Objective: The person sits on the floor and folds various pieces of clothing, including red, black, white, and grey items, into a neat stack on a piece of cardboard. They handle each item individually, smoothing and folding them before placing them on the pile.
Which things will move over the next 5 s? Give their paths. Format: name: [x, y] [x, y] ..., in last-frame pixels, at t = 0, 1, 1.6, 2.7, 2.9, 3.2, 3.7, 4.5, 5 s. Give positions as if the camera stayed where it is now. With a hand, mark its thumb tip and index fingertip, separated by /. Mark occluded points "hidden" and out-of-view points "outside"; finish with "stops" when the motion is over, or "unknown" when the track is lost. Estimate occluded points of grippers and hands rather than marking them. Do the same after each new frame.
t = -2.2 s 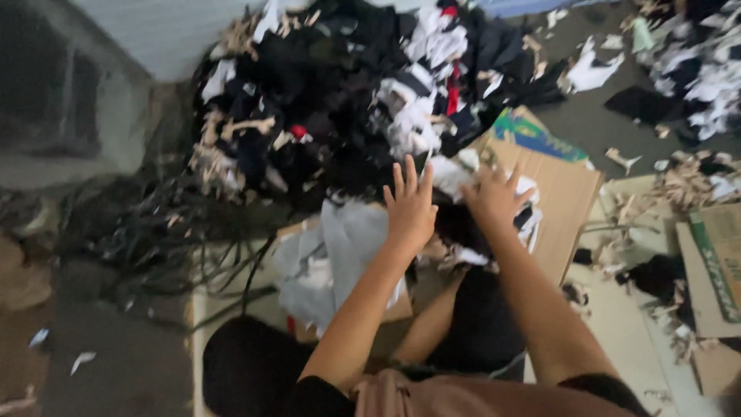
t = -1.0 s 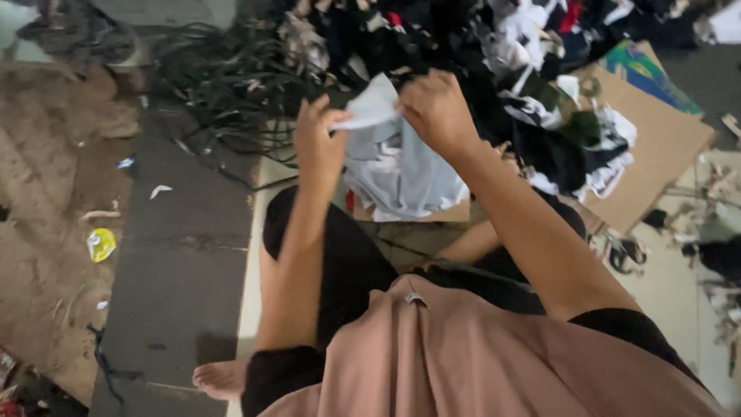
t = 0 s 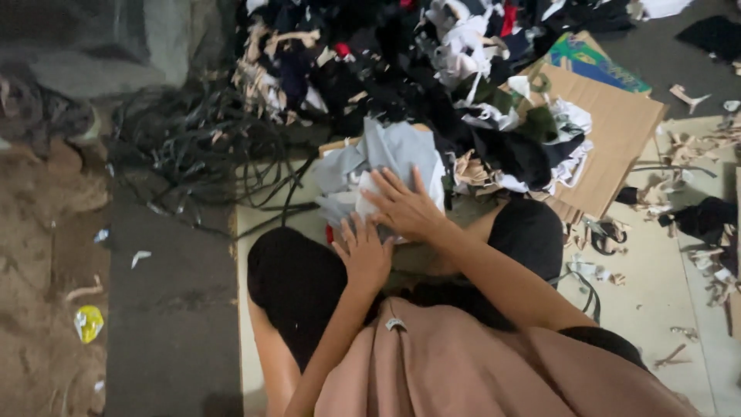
dark green fabric strip: [537, 122] [545, 126] [594, 17] [495, 164] [492, 156] [485, 181] [483, 209] [455, 180] [350, 147]
left hand: [392, 241]/[371, 219] [484, 137]/[485, 107] [522, 76]/[513, 50] [434, 231]/[427, 219] [442, 234]/[438, 221] [461, 232]/[455, 218] [450, 240]/[445, 212] [373, 260]/[377, 244] [277, 226]/[267, 213]
right hand: [370, 220]/[363, 191] [488, 140]/[495, 132] [624, 27]/[627, 12] [478, 197]/[500, 160] [478, 184]/[489, 177] [459, 246]/[467, 235] [516, 244]/[488, 248] [513, 84]/[512, 81] [436, 67]/[438, 73]

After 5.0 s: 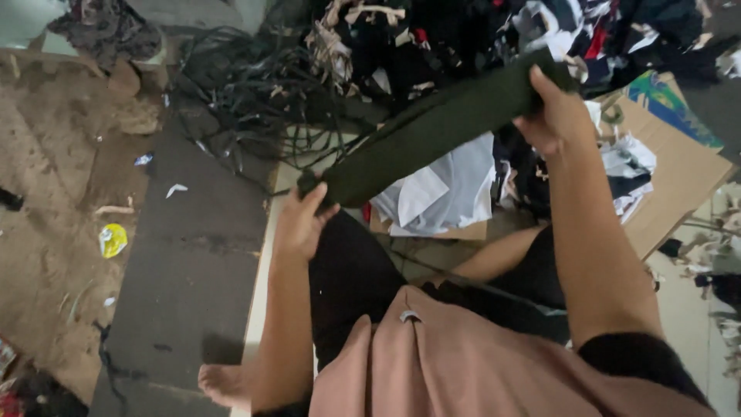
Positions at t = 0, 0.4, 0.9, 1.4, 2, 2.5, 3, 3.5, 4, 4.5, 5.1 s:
dark green fabric strip: [434, 130] [460, 142] [471, 139] [419, 136] stops
small dark navy fabric scrap: [625, 185] [625, 185] [625, 185] [625, 185] [625, 185] [625, 185] [591, 168] [691, 117] [432, 150] [379, 193] [384, 189]
left hand: [326, 195]/[317, 179] [368, 135]/[359, 127] [377, 134]/[360, 123] [375, 130]/[356, 117] [407, 151]/[393, 127] [431, 150]/[414, 122] [529, 183]/[523, 147] [534, 141]/[530, 114] [360, 167]/[360, 158] [363, 209]/[350, 191] [385, 202]/[369, 180]
right hand: [534, 69]/[530, 77] [573, 121]/[558, 129] [568, 121]/[569, 133] [412, 147]/[422, 115] [423, 147]/[429, 123] [520, 144]/[534, 124] [608, 163]/[617, 166] [726, 111]/outside [445, 143]/[459, 136] [378, 175]/[373, 149] [499, 131]/[504, 125]

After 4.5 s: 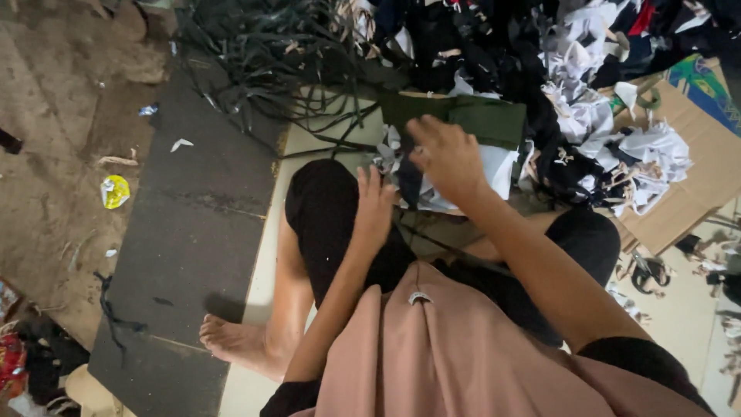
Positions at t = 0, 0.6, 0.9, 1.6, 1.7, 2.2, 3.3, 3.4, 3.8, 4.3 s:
long thin black fabric offcut: hidden [546, 111] [537, 108] outside outside [720, 89] [720, 89] [720, 89] hidden hidden
wide black fabric piece: hidden hidden hidden [696, 175] [696, 175] [576, 177] [630, 233] [620, 225] [568, 214] [602, 191]
left hand: [387, 189]/[374, 169] [413, 185]/[398, 160] [401, 182]/[387, 156] [534, 161]/[534, 137] [553, 154]/[556, 130] [504, 181]/[505, 158] [641, 229]/[633, 207] [611, 254]/[618, 218] [536, 251]/[557, 193] [583, 179]/[597, 155]
right hand: [409, 155]/[407, 127] [540, 118]/[545, 112] [543, 102]/[552, 102] outside outside [562, 172]/[570, 148] [636, 190]/[595, 199] [628, 158]/[610, 168] outside [577, 180]/[581, 139]

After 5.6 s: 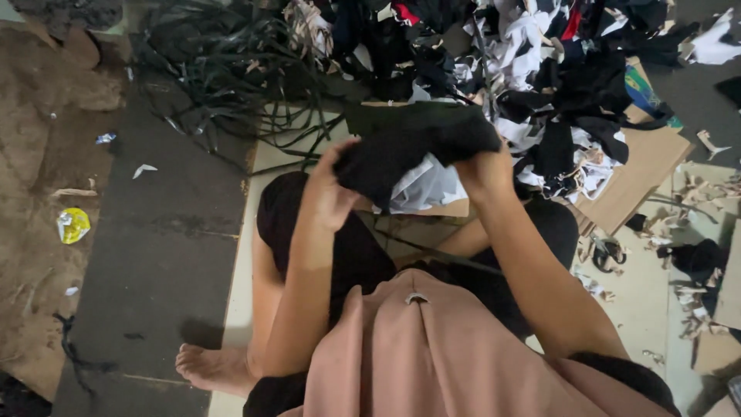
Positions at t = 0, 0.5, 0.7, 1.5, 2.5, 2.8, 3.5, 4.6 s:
wide black fabric piece: [411, 145] [411, 167] [393, 174] [393, 183] [389, 171] [392, 178] [451, 174] [451, 174]
plain brown cardboard sheet: [637, 168] [637, 168] [637, 168] [637, 168] [637, 168] [637, 168] [637, 168] [659, 168]
left hand: [344, 149]/[354, 145] [361, 159]/[358, 151] [355, 160]/[350, 154] [325, 189]/[326, 178] [391, 186]/[376, 162] [395, 202]/[382, 173] [436, 189]/[425, 158] [614, 209]/[602, 185]
right hand: [457, 155]/[458, 132] [470, 176]/[475, 148] [397, 185]/[391, 149] [445, 175]/[447, 154] [395, 191]/[397, 161] [398, 197]/[399, 170] [438, 215]/[444, 182] [606, 210]/[651, 199]

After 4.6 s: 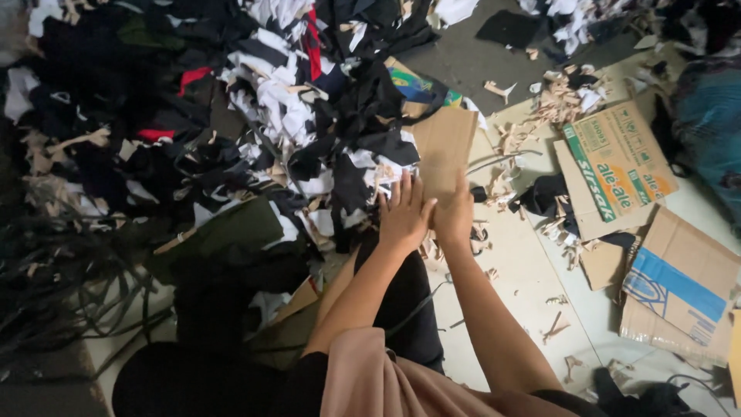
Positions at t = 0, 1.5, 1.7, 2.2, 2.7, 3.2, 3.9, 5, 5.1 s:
plain brown cardboard sheet: [440, 151] [199, 276] [204, 276] [207, 268] [225, 262] [211, 286] [211, 286] [207, 296] [218, 290]
left hand: [434, 201]/[418, 179] [214, 299]/[181, 278] [215, 289]/[191, 268] [228, 287]/[204, 268] [236, 281]/[212, 263] [286, 253]/[256, 218] [371, 225]/[363, 193] [221, 267]/[195, 251] [216, 274]/[194, 258]
right hand: [434, 201]/[461, 171] [242, 268]/[215, 244] [210, 274]/[199, 249] [213, 277]/[206, 251] [315, 204]/[308, 167] [367, 199]/[358, 163] [380, 193]/[371, 188] [269, 242]/[251, 220] [242, 263]/[224, 240]

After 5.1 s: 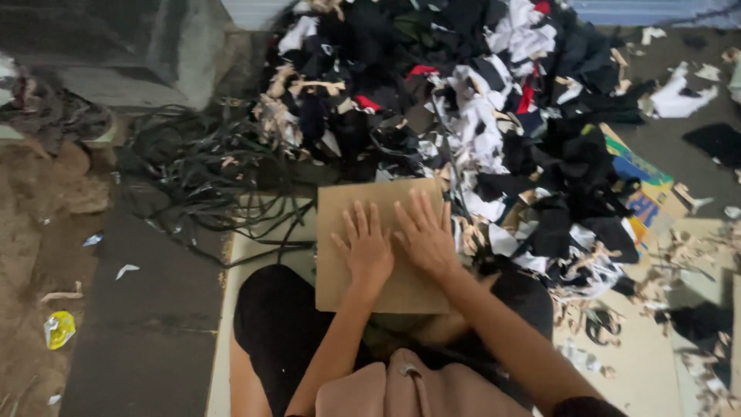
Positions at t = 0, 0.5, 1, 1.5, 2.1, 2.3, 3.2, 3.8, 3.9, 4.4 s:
plain brown cardboard sheet: [384, 246] [385, 242] [386, 241] [392, 238] [406, 210] [418, 195] [401, 190] [389, 198] [386, 199] [382, 197]
left hand: [388, 231]/[372, 208] [390, 233]/[377, 210] [391, 234]/[380, 211] [393, 234]/[381, 209] [461, 146]/[441, 123] [398, 157]/[375, 140] [373, 197]/[353, 178] [354, 212]/[337, 196] [354, 208]/[337, 193] [378, 200]/[363, 179]
right hand: [399, 233]/[396, 205] [393, 233]/[393, 205] [394, 233]/[395, 205] [439, 206]/[436, 184] [503, 165]/[505, 159] [461, 194]/[463, 182] [446, 206]/[464, 179] [377, 160]/[389, 138] [376, 163]/[387, 141] [371, 182]/[369, 163]

